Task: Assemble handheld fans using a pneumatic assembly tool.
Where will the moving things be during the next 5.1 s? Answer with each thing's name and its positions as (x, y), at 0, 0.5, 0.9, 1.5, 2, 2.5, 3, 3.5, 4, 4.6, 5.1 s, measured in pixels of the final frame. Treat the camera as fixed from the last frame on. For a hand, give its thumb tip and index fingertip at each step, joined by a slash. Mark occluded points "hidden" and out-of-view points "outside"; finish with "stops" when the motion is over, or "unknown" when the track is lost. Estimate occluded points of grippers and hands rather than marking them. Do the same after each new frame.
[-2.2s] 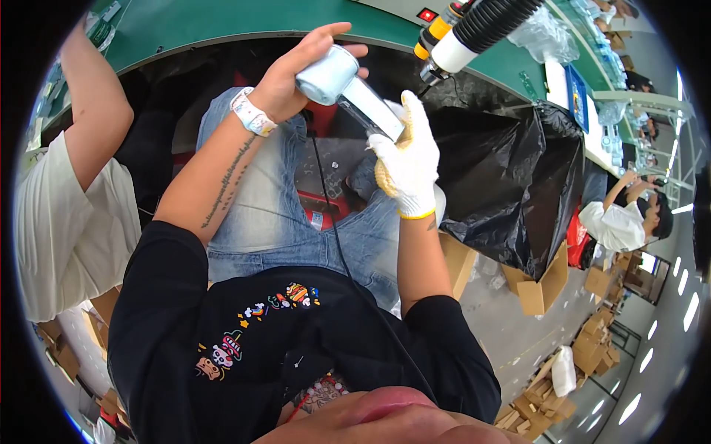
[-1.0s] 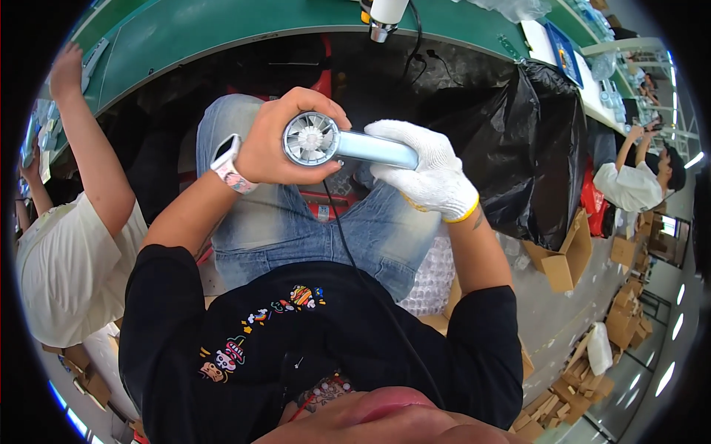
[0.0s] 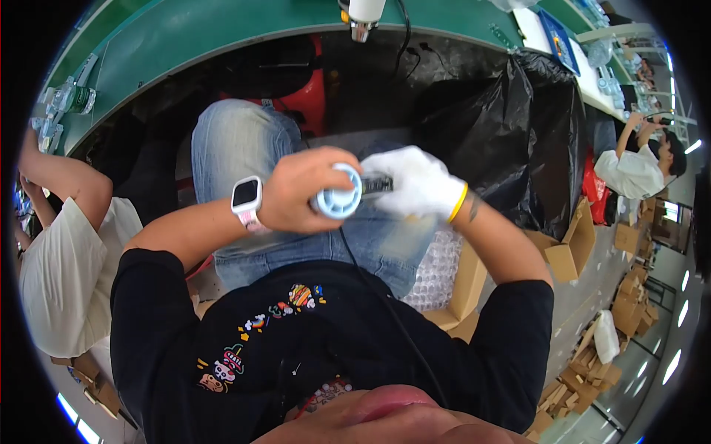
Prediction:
light blue handheld fan: (353, 188) (355, 177) (335, 152) (342, 201) (316, 163) (318, 143) (330, 151) (379, 137) (395, 139) (386, 128) (388, 135)
left hand: (346, 212)/(351, 181) (348, 191)/(358, 153) (326, 162)/(333, 132) (346, 209)/(354, 189) (318, 177)/(316, 158) (304, 132)/(296, 118) (303, 129)/(307, 119) (339, 109)/(350, 114) (366, 108)/(369, 100) (367, 135)/(357, 89) (371, 167)/(373, 114)
right hand: (375, 203)/(366, 183) (361, 195)/(360, 174) (354, 179)/(346, 152) (335, 206)/(330, 191) (328, 177)/(321, 156) (364, 143)/(351, 126) (373, 147)/(356, 136) (423, 140)/(408, 120) (436, 134)/(419, 119) (434, 138)/(414, 114) (420, 146)/(416, 121)

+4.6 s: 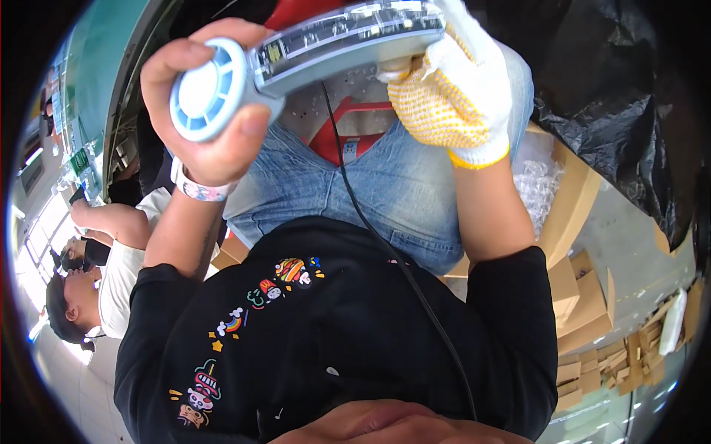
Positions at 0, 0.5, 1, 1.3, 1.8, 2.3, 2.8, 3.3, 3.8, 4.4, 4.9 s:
light blue handheld fan: (300, 61) (307, 75) (317, 51) (319, 53) (315, 64) (295, 160) (259, 179) hidden hidden hidden hidden
clear plastic handle cover: hidden hidden hidden hidden hidden hidden hidden hidden hidden (193, 23) (231, 49)
small clear plastic bag: hidden hidden hidden hidden hidden hidden hidden hidden hidden (203, 44) (263, 114)
left hand: (240, 115)/(197, 40) (294, 151)/(204, 89) (291, 93)/(255, 16) (264, 68)/(278, 13) (285, 92)/(273, 45) (278, 160)/(279, 129) (269, 168)/(256, 146) (79, 52)/(92, 40) unknown
right hand: (446, 40)/outside (427, 57)/(406, 5) (426, 45)/outside (441, 36)/outside (377, 73)/(392, 23) (318, 189)/(307, 159) (281, 213)/(252, 208) (394, 107)/(395, 83) unknown

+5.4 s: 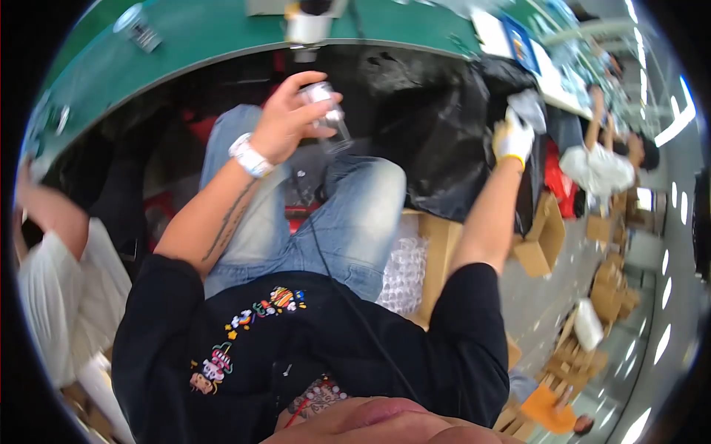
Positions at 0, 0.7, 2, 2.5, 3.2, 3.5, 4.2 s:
light blue handheld fan: (139, 29) (139, 29) (267, 108) (260, 135) (311, 226) (299, 203) (286, 211)
clear plastic handle cover: (329, 115) (299, 73) (283, 130) (288, 132) (306, 184) (311, 199) (298, 200)
left hand: (323, 102)/(325, 77) (209, 49)/(198, 33) (234, 95)/(243, 76) (223, 116)/(250, 109) (310, 238)/(318, 213) (299, 220)/(307, 193) (296, 220)/(301, 203)
right hand: (500, 126)/(508, 117) (296, 114)/(281, 84) (300, 140)/(320, 101) (303, 168)/(314, 102) (304, 222)/(302, 212) (299, 205)/(298, 196) (293, 209)/(291, 197)

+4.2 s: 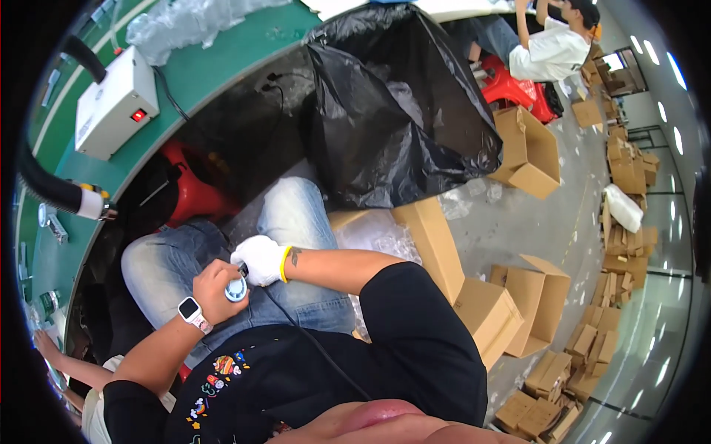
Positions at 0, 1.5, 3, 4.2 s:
light blue handheld fan: (238, 284) (72, 109) hidden hidden
light blue handheld fan: (51, 222) (51, 222) (51, 222) (88, 184)
clear plastic handle cover: hidden (223, 27) (181, 194) (167, 182)
small clear plastic bag: hidden (218, 35) (290, 75) hidden
left hand: (247, 290)/(239, 276) (71, 130)/(58, 131) (159, 188)/(161, 171) (74, 189)/(76, 179)
right hand: (248, 276)/(241, 267) (224, 24)/(236, 18) (280, 133)/(280, 118) (173, 218)/(170, 168)

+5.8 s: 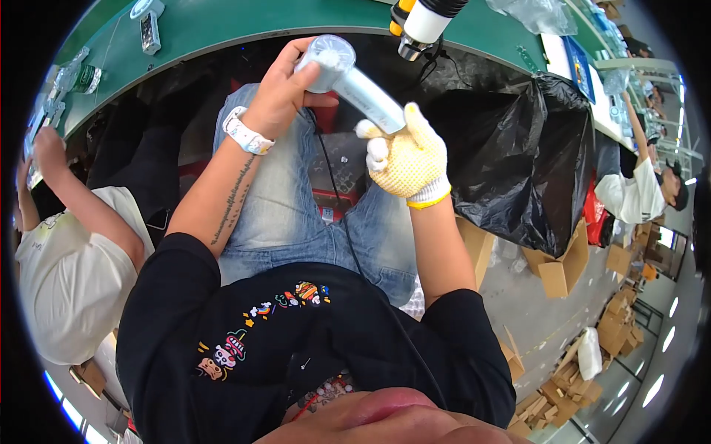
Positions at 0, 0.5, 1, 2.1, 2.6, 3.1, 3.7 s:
light blue handheld fan: (353, 82) (330, 79) (320, 60) (345, 73) (329, 98) (334, 92) (320, 56)
clear plastic handle cover: (368, 102) (343, 99) (355, 91) (342, 83) (330, 96) (332, 89) (324, 68)
left hand: (314, 58)/(322, 41) (310, 49)/(307, 43) (293, 29)/(288, 24) (325, 22)/(310, 4) outside outside (284, 0)/outside
right hand: (423, 101)/(372, 92) (398, 98)/(342, 101) (396, 102)/(352, 100) (397, 89)/(351, 82) (374, 108)/(353, 62) (363, 85)/(353, 55) (355, 72)/(343, 53)

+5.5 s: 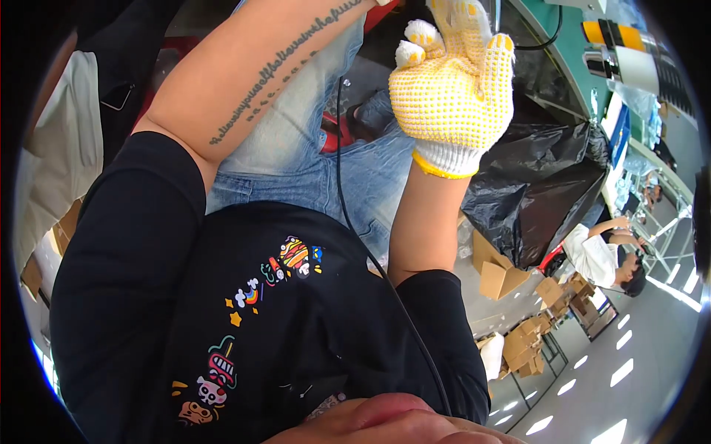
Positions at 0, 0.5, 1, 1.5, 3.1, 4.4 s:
light blue handheld fan: (489, 9) (473, 1) outside outside outside (371, 29)
clear plastic handle cover: (467, 16) (458, 9) (460, 5) (436, 6) hidden hidden
right hand: (511, 48)/(477, 0) (494, 28)/outside (490, 56)/(473, 31) (487, 33)/outside (421, 226)/(428, 228) (626, 93)/(635, 97)

